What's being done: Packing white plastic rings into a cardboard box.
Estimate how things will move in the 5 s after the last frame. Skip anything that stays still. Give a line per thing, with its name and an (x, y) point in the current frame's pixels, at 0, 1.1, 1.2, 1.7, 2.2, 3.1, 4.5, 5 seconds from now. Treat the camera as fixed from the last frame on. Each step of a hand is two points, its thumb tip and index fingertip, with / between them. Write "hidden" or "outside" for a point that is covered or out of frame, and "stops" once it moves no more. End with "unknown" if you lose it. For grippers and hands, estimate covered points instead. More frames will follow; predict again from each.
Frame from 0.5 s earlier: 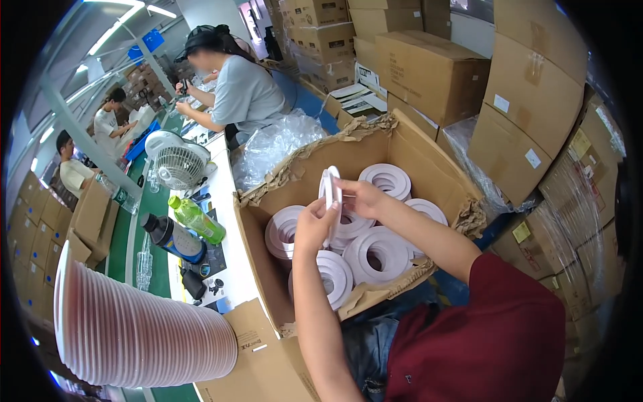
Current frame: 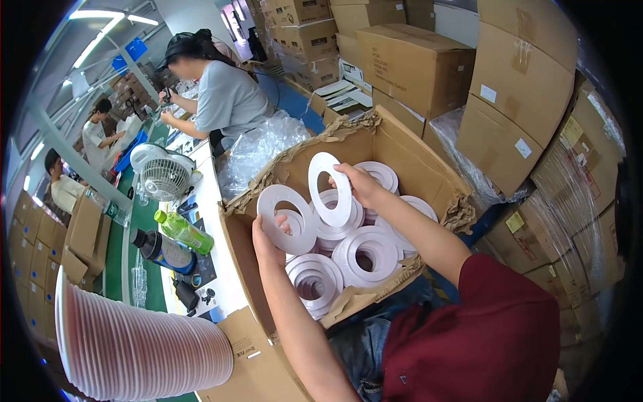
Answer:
white plastic ring: (286, 219) (284, 225) (284, 221) (287, 223) (293, 226) (292, 229) (299, 238) (300, 245)
white plastic ring: (331, 189) (318, 175) (325, 171) (336, 173) (349, 164) (332, 129) (321, 205) (311, 209)
left hand: (259, 216)/(276, 210) (290, 231)/(265, 208) (289, 229)/(256, 206) (288, 229)/(258, 201) (286, 227)/(271, 204) (287, 221)/(284, 220) (298, 231)/(288, 226) (296, 235)/(288, 232)
right hand: (336, 168)/(330, 177) (330, 191)/(320, 182) (336, 181)/(324, 177) (344, 156)/(336, 166) (346, 158)/(343, 162) (347, 153)/(342, 149) (338, 200)/(343, 200) (331, 215)/(329, 211)

